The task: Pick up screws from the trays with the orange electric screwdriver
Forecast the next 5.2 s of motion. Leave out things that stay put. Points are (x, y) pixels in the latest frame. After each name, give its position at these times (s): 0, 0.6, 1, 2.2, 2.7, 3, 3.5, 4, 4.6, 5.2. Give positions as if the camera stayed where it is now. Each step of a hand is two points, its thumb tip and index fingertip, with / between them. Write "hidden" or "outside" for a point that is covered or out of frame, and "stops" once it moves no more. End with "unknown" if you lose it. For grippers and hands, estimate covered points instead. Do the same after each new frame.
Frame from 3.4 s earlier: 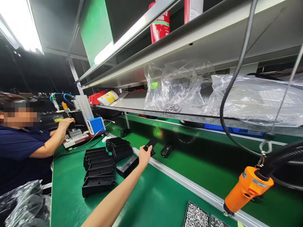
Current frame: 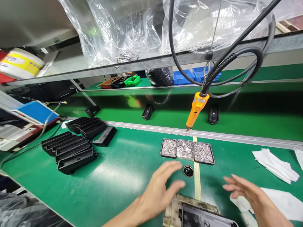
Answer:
orange electric screwdriver: (196, 109) (196, 109) (196, 109) (196, 109) (196, 109) (196, 109) (196, 109) (196, 109) (196, 109) (200, 126)
left hand: (182, 185)/(182, 167) (185, 147)/(185, 151) (185, 143)/(183, 148) outside/(205, 223) outside/(201, 223) outside (170, 160)/(172, 162) (168, 148)/(168, 149) (167, 144)/(168, 149) (180, 166)/(182, 165)
right hand: (245, 193)/(226, 175) (223, 171)/(216, 167) (221, 170)/(215, 167) (221, 170)/(214, 168) (220, 171)/(214, 170) (219, 170)/(213, 169) (220, 172)/(214, 169) (222, 170)/(215, 166) (215, 147)/(213, 139) (192, 128)/(193, 121)

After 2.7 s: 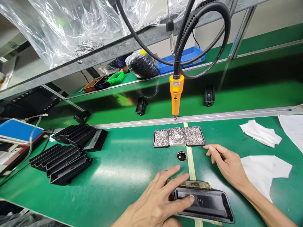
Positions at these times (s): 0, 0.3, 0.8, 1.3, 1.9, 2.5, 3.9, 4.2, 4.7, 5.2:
orange electric screwdriver: (176, 94) (176, 94) (176, 94) (176, 94) (176, 94) (182, 108) (174, 134) (174, 134) (180, 131) (180, 134)
left hand: outside/(195, 198) outside/(202, 203) (161, 149)/(164, 151) (160, 138)/(161, 139) (158, 134)/(160, 139) (172, 152)/(173, 151) (177, 157)/(171, 148) (178, 157)/(172, 146) (172, 155)/(167, 151) (188, 199)/(191, 186)
right hand: (210, 148)/(205, 149) (209, 148)/(205, 149) (210, 150)/(206, 148) (212, 147)/(207, 146) (201, 127)/(200, 120) (173, 113)/(176, 105) (166, 123)/(171, 141) (166, 123)/(172, 141) (171, 120)/(180, 137) (168, 130)/(177, 138)

